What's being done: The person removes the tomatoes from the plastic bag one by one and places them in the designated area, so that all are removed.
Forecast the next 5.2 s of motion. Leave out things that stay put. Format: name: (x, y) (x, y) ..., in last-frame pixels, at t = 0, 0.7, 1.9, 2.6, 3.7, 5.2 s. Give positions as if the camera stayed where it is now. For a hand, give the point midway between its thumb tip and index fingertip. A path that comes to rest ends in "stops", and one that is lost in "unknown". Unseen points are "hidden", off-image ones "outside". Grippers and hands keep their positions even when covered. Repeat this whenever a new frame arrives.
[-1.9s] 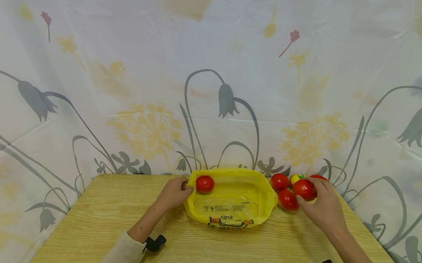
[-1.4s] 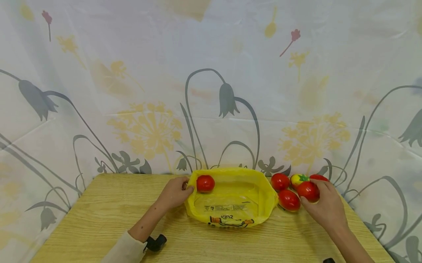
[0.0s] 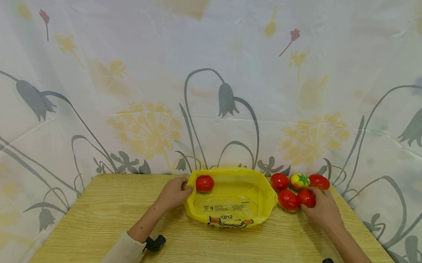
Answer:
right hand: (306, 196) (306, 196) (269, 189) (257, 189) (234, 188) (213, 188)

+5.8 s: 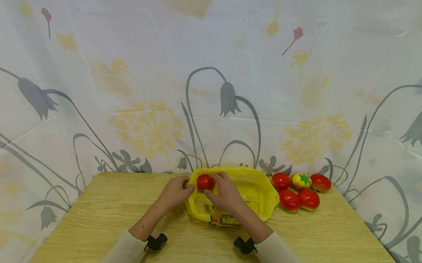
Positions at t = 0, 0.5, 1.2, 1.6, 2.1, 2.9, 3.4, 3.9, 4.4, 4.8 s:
red tomato: (206, 183) (206, 183) (206, 184) (206, 185) (207, 184) (215, 186) (219, 187) (226, 188) (236, 188) (245, 188)
right hand: (209, 183) (207, 181) (206, 184) (206, 183) (208, 183) (216, 185) (219, 187) (226, 188) (237, 188) (246, 188)

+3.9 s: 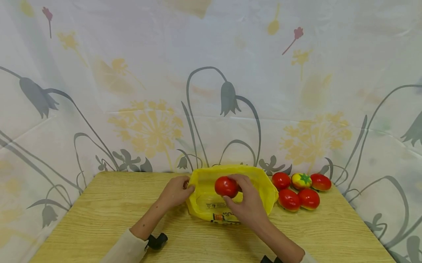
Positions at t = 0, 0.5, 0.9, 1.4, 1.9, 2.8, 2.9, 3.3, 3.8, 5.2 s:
red tomato: (226, 187) (236, 187) (245, 188) (258, 187) (270, 185) (293, 187) (296, 186) (306, 185) (316, 184) (332, 192)
left hand: (192, 188) (192, 188) (192, 188) (192, 188) (192, 188) (192, 188) (192, 187) (192, 188) (192, 188) (195, 177)
right hand: (226, 187) (237, 188) (246, 188) (259, 188) (271, 187) (295, 188) (297, 186) (307, 184) (317, 183) (334, 189)

